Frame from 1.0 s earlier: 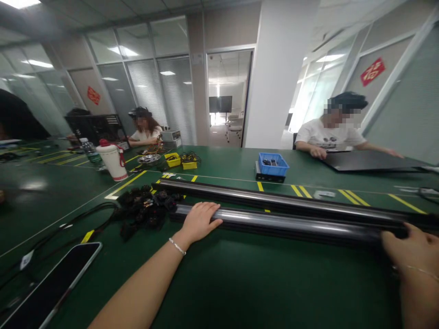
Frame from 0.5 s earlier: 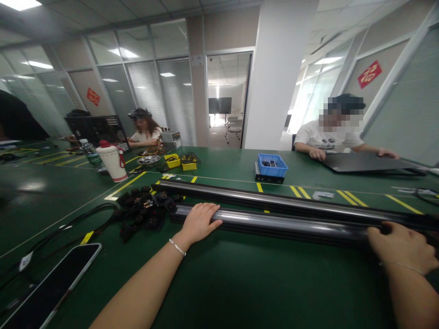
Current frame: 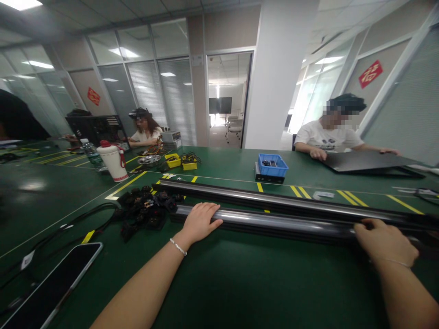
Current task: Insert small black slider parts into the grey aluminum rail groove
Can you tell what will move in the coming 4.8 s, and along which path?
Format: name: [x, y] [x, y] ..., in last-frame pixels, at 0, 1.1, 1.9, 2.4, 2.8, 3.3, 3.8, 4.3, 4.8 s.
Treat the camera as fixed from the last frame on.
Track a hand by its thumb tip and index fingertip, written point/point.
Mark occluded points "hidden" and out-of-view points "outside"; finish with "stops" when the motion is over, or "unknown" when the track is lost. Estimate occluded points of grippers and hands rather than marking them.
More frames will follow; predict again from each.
small black slider: [366, 226] [336, 220] [334, 219] [322, 217] [317, 216] [305, 220] [293, 220] [283, 220] [278, 219]
left hand: [222, 221]/[221, 207] [222, 221]/[221, 207] [221, 222]/[219, 221] [222, 223]/[223, 218] [222, 225]/[225, 212] [222, 225]/[225, 211] unknown
right hand: [358, 221]/[363, 223] [329, 217]/[333, 223] [326, 216]/[330, 223] [317, 213]/[320, 222] [313, 214]/[317, 221] [306, 211]/[307, 219] [294, 212]/[296, 218] [285, 215]/[285, 215] [282, 215]/[280, 214]

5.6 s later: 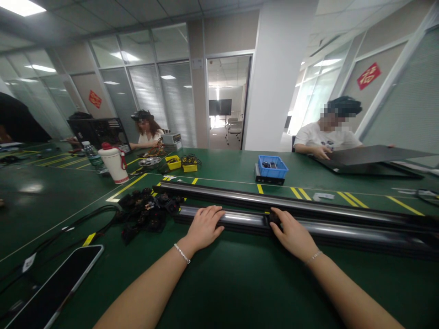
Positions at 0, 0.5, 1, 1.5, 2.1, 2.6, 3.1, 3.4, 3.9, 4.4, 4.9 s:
small black slider: [270, 219] [264, 219] [257, 218] [247, 217] [239, 216] [235, 215] [231, 214] [230, 214] [229, 213] [228, 212] [226, 212]
right hand: [273, 222]/[272, 210] [271, 223]/[266, 214] [262, 229]/[258, 211] [258, 235]/[251, 219] [251, 237]/[244, 224] [248, 237]/[239, 221] [246, 239]/[235, 219] [247, 239]/[235, 219] [241, 237]/[233, 220] stops

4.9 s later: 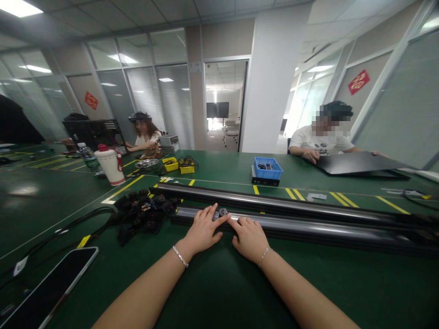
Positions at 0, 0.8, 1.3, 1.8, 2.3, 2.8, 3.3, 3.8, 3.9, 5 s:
small black slider: [222, 213] [219, 212] [216, 212] [212, 212] [208, 212] [206, 212] [202, 211] [196, 211] [196, 211] [186, 211]
right hand: [236, 236]/[228, 219] [239, 234]/[233, 222] [239, 232]/[241, 223] stops

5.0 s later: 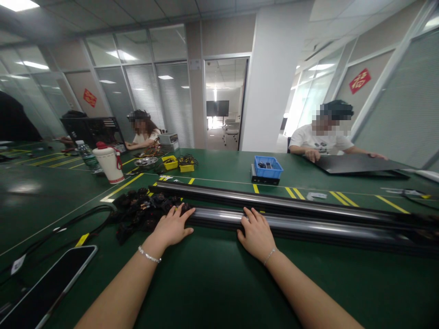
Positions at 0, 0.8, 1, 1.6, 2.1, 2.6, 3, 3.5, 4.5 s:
small black slider: [185, 209] [182, 209] [181, 209] [179, 209] [177, 207] [175, 205] [170, 205] [168, 204] [167, 204]
left hand: [192, 228]/[193, 208] [189, 226]/[189, 208] [188, 226]/[187, 207] [191, 221]/[184, 206] [187, 211]/[184, 208] [182, 207]/[183, 208] [179, 206]/[179, 208] [173, 207]/[179, 207] [171, 207]/[175, 204]

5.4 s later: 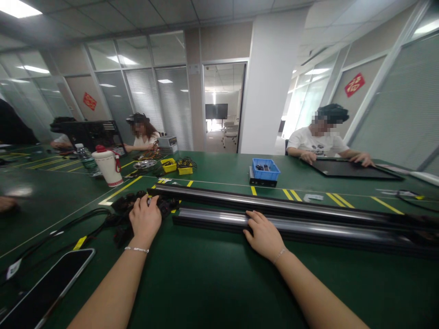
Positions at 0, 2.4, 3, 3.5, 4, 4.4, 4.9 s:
small black slider: hidden hidden [359, 231] [345, 229] [340, 229] [327, 228] [322, 227]
left hand: [157, 206]/[157, 197] [206, 226]/[207, 221] unknown

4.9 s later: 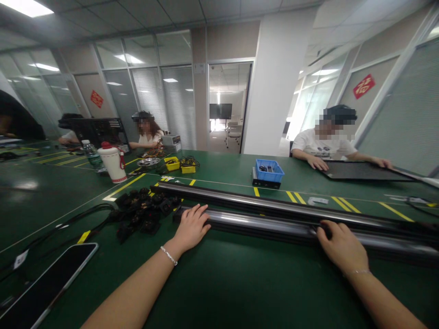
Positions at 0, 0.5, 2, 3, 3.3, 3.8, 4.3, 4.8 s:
small black slider: [326, 231] [315, 230] [284, 227] [274, 224] [273, 224] [265, 222] [258, 221] [256, 221]
left hand: [208, 225]/[210, 220] [208, 225]/[210, 220] [208, 225]/[210, 219] [208, 227]/[211, 219] [207, 227]/[210, 218] [207, 228]/[211, 218] [207, 228]/[212, 211] [207, 228]/[212, 213]
right hand: [320, 227]/[322, 222] [310, 226]/[312, 220] [283, 230]/[286, 219] [273, 237]/[270, 226] [272, 235]/[269, 219] [261, 234]/[260, 222] [254, 237]/[253, 222] [251, 232]/[251, 222]

